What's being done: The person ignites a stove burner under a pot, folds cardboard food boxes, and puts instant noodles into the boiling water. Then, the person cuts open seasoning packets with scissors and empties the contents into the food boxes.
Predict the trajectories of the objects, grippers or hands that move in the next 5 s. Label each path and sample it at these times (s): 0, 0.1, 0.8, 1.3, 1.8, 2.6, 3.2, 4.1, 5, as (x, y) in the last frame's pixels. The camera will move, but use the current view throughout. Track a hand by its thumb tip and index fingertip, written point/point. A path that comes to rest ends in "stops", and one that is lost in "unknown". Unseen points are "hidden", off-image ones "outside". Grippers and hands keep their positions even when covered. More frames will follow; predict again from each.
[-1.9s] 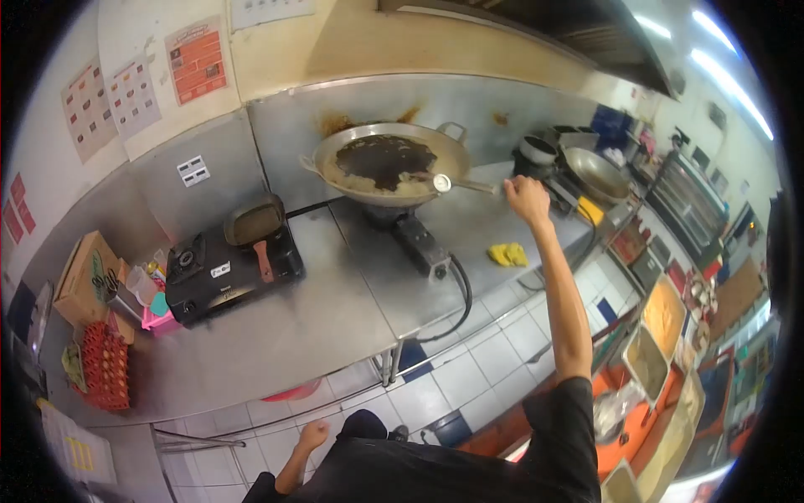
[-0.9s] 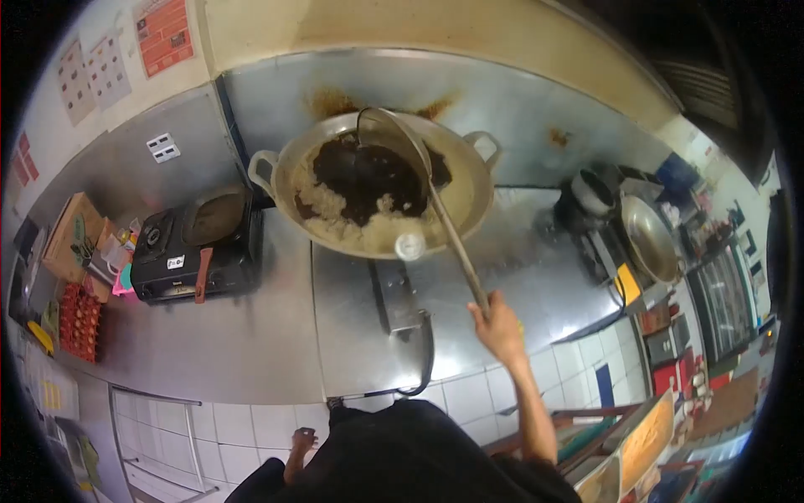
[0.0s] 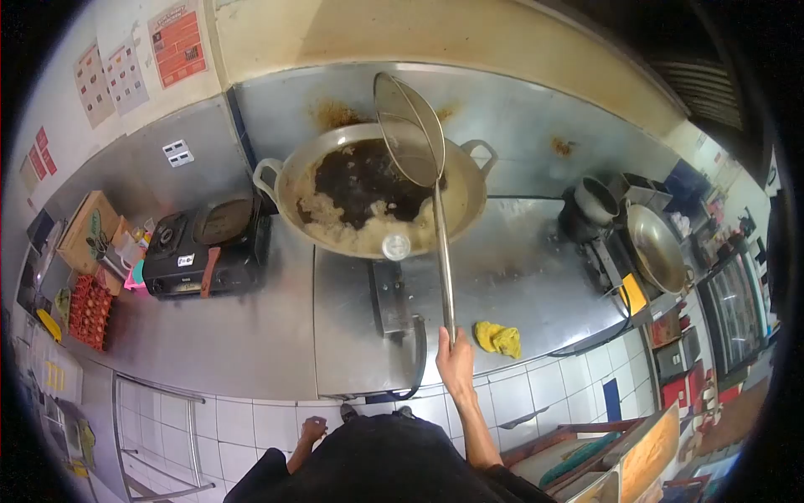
long-handled metal mesh skimmer: (436, 184) (433, 188) (428, 194) (436, 200) (433, 199) (458, 216) (483, 207) (542, 218) (650, 176)
left hand: (325, 419)/(325, 421) (324, 422)/(323, 425) (317, 424)/(317, 425) (318, 420)/(319, 422) (326, 417)/(327, 422) (495, 325)/(488, 330) (530, 278)/(524, 284) (548, 243)/(547, 252) (653, 238)/(650, 247)
right hand: (443, 329)/(449, 338) (439, 331)/(446, 340) (436, 336)/(440, 347) (435, 338)/(441, 347) (433, 335)/(435, 349) (506, 375)/(497, 376) (623, 322)/(617, 322) (668, 329)/(663, 329) (678, 345)/(675, 346)

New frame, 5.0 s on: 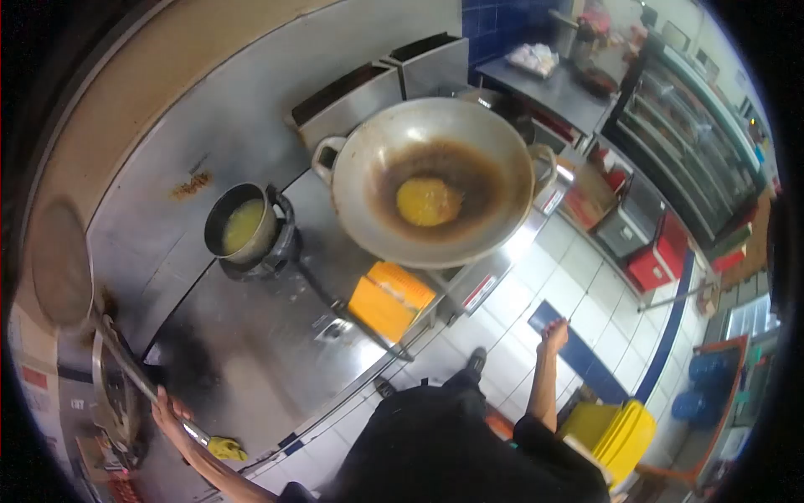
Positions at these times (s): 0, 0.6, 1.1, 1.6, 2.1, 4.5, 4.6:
long-handled metal mesh skimmer: (94, 314) (468, 173) (479, 177) (498, 159) (479, 150) (449, 191) (449, 191)
black wok with wooden handle: (500, 111) (500, 111) (499, 116) (505, 109) (529, 96) (459, 174) (459, 174)
metal spatula: hidden (537, 129) (514, 130) (530, 110) (546, 95) hidden hidden
left hand: (157, 388)/(165, 399) (492, 237)/(488, 248) (492, 218)/(488, 235) (548, 204)/(552, 214) (567, 189)/(572, 201) unknown
right hand: (564, 317)/(557, 319) (582, 199)/(578, 204) (553, 159)/(552, 153) (554, 139)/(556, 139) (583, 135)/(578, 131) unknown

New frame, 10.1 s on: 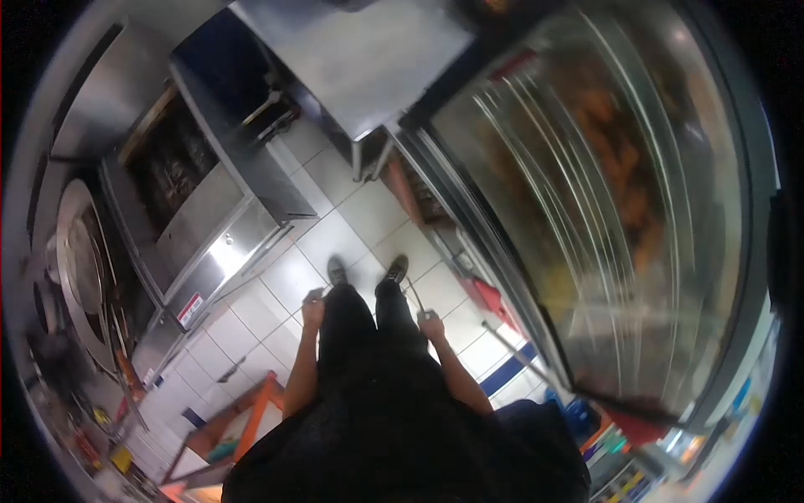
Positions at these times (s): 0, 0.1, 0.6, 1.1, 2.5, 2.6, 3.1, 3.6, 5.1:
instant noodle packet: hidden hidden hidden hidden (226, 454) (214, 457) (167, 483) (111, 438) (90, 400)
yellow cardboard food box: (114, 361) (114, 361) (114, 361) (114, 361) (114, 361) (114, 361) (114, 361) (114, 361) (93, 380)
left hand: (322, 293)/(323, 289) (347, 300)/(338, 298) (367, 248)/(368, 249) (352, 258)/(355, 260) (223, 452)/(226, 440) (211, 460)/(214, 450) (172, 490)/(172, 480) (112, 441)/(113, 432) (75, 399)/(78, 392)
right hand: (411, 313)/(421, 310) (416, 317)/(430, 316) (430, 197)/(429, 198) (419, 178)/(422, 179) (199, 439)/(198, 433) (176, 448)/(177, 443) (105, 386)/(109, 387) (103, 374)/(108, 370) (87, 415)/(82, 416)

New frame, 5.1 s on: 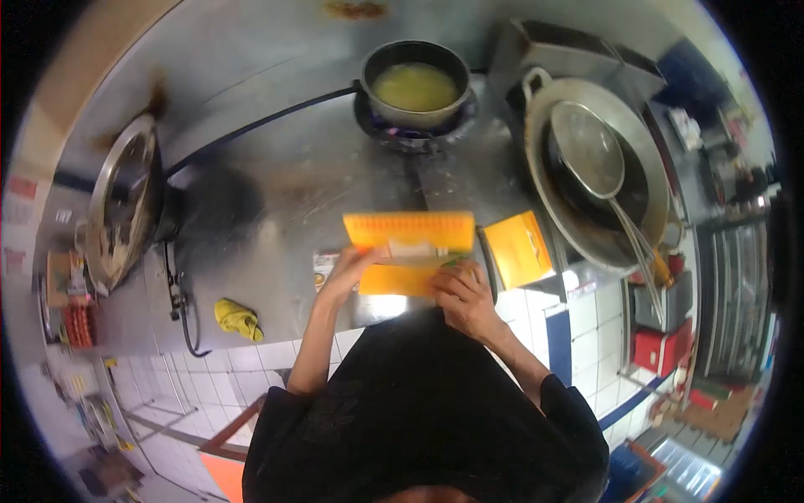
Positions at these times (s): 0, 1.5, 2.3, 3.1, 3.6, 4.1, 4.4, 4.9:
yellow cardboard food box: (410, 253) (331, 236) (329, 263) (309, 254) (319, 274) (290, 251) (272, 238) (275, 229)
left hand: (380, 252)/(385, 245) (274, 278)/(271, 271) (258, 293)/(263, 274) (253, 320)/(238, 272) (262, 312)/(242, 276) (266, 284)/(238, 261) (268, 287)/(243, 270) (275, 268)/(268, 259)
right hand: (446, 302)/(436, 297) (342, 260)/(326, 242) (359, 273)/(348, 254) (331, 303)/(331, 248) (332, 296)/(331, 248) (313, 280)/(315, 234) (470, 265)/(476, 260) (523, 265)/(530, 277)

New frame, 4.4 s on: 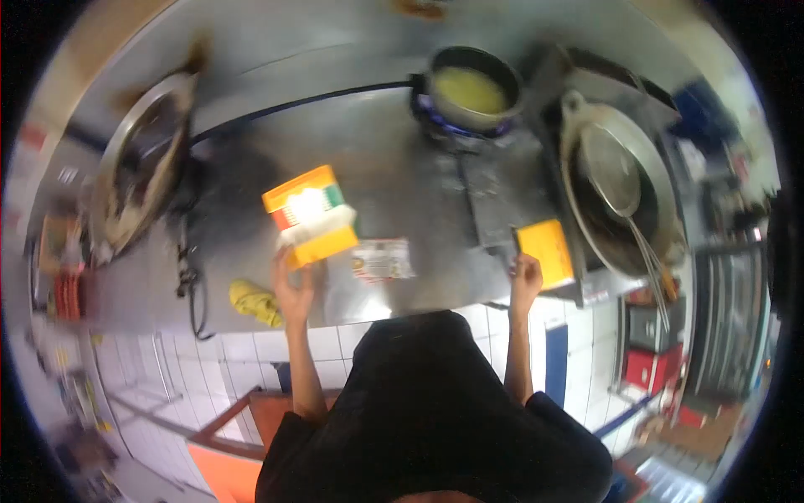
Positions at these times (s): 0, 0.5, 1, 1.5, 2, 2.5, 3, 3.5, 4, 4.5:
yellow cardboard food box: (545, 253) (541, 250) (496, 241) (208, 402) (161, 421) (158, 430) (133, 437) (148, 479) (142, 489) outside
left hand: (310, 266)/(285, 244) (316, 248)/(310, 237) (332, 280)/(331, 279) (203, 424)/(202, 414) (158, 438)/(156, 434) (162, 434)/(164, 435) (133, 436)/(134, 439) (152, 491)/(154, 490) (141, 502)/(146, 502) outside
right hand: (515, 261)/(518, 257) (549, 269)/(553, 281) (528, 291)/(529, 284) (202, 409)/(201, 411) (151, 408)/(144, 400) (147, 430)/(144, 428) (124, 433)/(120, 428) (139, 468)/(141, 469) (138, 482)/(141, 482) outside

